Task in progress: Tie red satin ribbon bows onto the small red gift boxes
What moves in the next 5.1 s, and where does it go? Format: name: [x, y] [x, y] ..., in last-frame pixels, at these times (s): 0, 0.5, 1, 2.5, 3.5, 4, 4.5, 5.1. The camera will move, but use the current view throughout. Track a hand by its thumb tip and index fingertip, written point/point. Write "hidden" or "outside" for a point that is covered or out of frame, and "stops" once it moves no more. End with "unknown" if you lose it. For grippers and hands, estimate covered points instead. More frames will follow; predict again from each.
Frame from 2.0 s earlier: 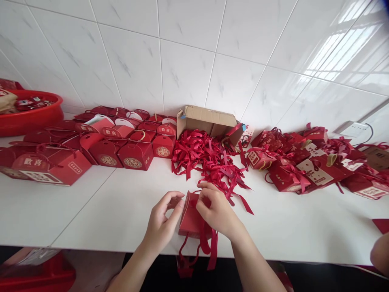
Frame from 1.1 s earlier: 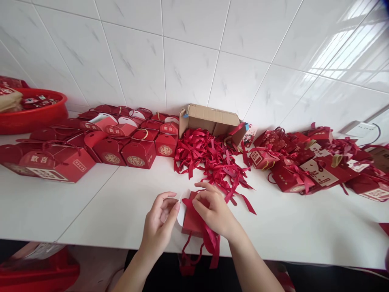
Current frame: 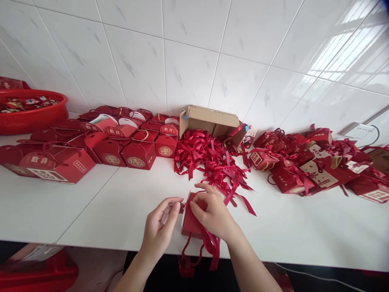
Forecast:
small red gift box with cord handles: [193, 219] [194, 219] [196, 218] [203, 216] stops
red satin ribbon: [208, 238] [209, 239] [201, 224] [203, 205] [205, 205] [204, 206] [204, 207] [212, 209]
left hand: [181, 202]/[184, 203] [186, 201]/[187, 201] [182, 197]/[180, 204] [185, 195]/[180, 204] [190, 196]/[183, 209] [179, 197]/[173, 204] [160, 196]/[152, 213] [159, 172]/[151, 169]
right hand: [193, 205]/[192, 213] [196, 206]/[197, 211] [200, 197]/[198, 192] [235, 208]/[233, 209] [249, 210]/[250, 221] [240, 214]/[241, 217] [260, 216]/[259, 216] [285, 193]/[284, 192]

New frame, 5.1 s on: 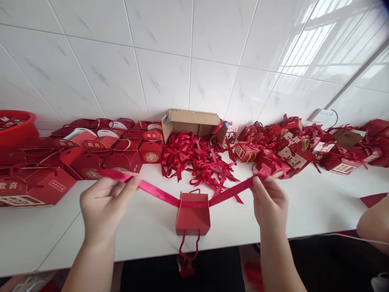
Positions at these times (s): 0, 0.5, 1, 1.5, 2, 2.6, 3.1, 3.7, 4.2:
red satin ribbon: [192, 204] [194, 208] [194, 206] [192, 205] [195, 206] [194, 209] [200, 188] [193, 185] [199, 177]
left hand: [139, 178]/[131, 177] [183, 159]/[179, 162] [175, 152]/[177, 151] [181, 159]/[181, 157] [176, 153]/[176, 151] [197, 170]/[186, 145] [206, 183]/[200, 148] [193, 171]/[197, 158] [180, 174]/[168, 147]
right hand: [255, 178]/[255, 177] [226, 158]/[223, 157] [232, 154]/[230, 155] [230, 160]/[230, 158] [228, 162]/[229, 160] [225, 166]/[225, 164] [198, 207]/[192, 180] [211, 183]/[199, 186] [229, 171]/[220, 174]

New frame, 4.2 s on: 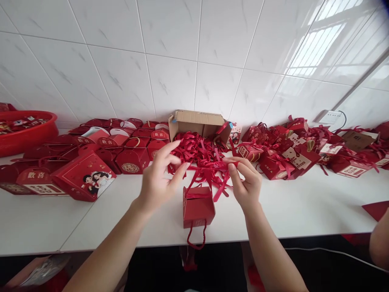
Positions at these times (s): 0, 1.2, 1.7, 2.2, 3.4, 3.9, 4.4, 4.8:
red satin ribbon: [204, 170] [196, 199] [196, 199] [196, 200] [198, 196] [206, 183] [197, 191] [194, 196]
left hand: [186, 166]/[176, 141] [189, 200]/[180, 191] [192, 201]/[183, 207] [189, 203]/[181, 204] [187, 194]/[181, 206] [207, 185]/[213, 180] [191, 194]/[191, 198] [189, 197]/[188, 202]
right hand: [231, 166]/[222, 168] [205, 206]/[202, 197] [211, 200]/[218, 208] [218, 198]/[219, 199] [200, 197]/[196, 202] [194, 201]/[195, 207] [198, 194]/[206, 193] [197, 198]/[194, 194]

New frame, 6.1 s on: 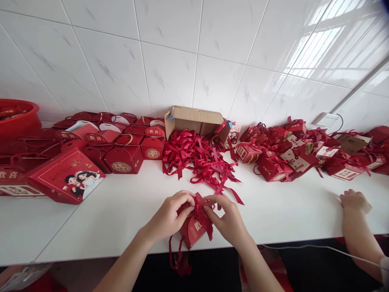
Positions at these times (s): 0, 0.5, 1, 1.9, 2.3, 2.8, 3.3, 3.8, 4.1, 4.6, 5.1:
small red gift box with cord handles: [196, 221] [197, 226] [195, 224] [196, 220] [198, 220] [197, 221] [198, 222] [199, 222] [197, 225] [199, 225] [208, 232]
red satin ribbon: [200, 209] [202, 219] [202, 220] [203, 218] [204, 215] [203, 212] [201, 212] [202, 212] [202, 213] [204, 213] [210, 216]
left hand: [191, 206]/[194, 211] [193, 209]/[195, 214] [191, 205]/[195, 211] [197, 211]/[193, 215] [197, 207]/[188, 207] [198, 212]/[189, 216] [202, 203]/[200, 208] [200, 207]/[196, 210] [201, 208]/[198, 209] [202, 208]/[195, 209] [207, 207]/[196, 207]
right hand: [207, 207]/[202, 203] [199, 204]/[197, 203] [210, 212]/[193, 216] [209, 213]/[195, 217] [210, 213]/[197, 217] [210, 199]/[211, 210] [206, 198]/[204, 205] [212, 193]/[207, 197] [214, 205]/[210, 202] [210, 204]/[212, 207] [218, 200]/[217, 205]

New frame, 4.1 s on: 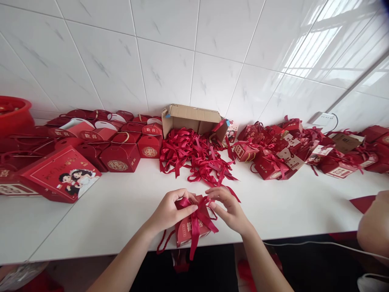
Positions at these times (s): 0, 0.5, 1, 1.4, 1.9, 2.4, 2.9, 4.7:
small red gift box with cord handles: [193, 222] [192, 222] [192, 217] [192, 217] [191, 208] [289, 181] [313, 186] [313, 186]
red satin ribbon: [198, 210] [197, 209] [196, 205] [198, 207] [194, 200] [296, 175] [326, 180] [326, 180]
left hand: [198, 205]/[195, 207] [198, 205]/[191, 206] [203, 204]/[193, 205] [205, 211]/[197, 205] [158, 209]/[152, 203] [155, 210]/[149, 208] [154, 211]/[149, 208] [173, 178]/[173, 182]
right hand: [210, 202]/[206, 199] [206, 202]/[208, 204] [214, 197]/[214, 203] [225, 202]/[216, 200] [204, 245]/[213, 195] [255, 213]/[266, 206] [257, 216]/[261, 208] [200, 184]/[195, 187]

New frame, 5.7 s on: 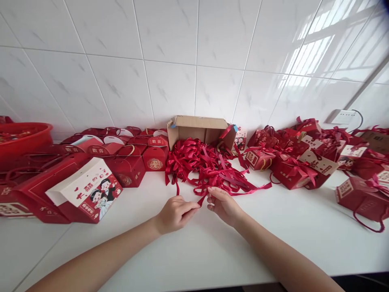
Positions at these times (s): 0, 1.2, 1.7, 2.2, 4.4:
red satin ribbon: [204, 197] [224, 205] [237, 196] [247, 190] [240, 196]
cream and red gift box with cartoon couple: [88, 192] [88, 192] hidden hidden [181, 170]
left hand: [194, 208]/[199, 209] [201, 261]/[195, 270] unknown
right hand: [209, 188]/[211, 194] [237, 153]/[236, 156] unknown

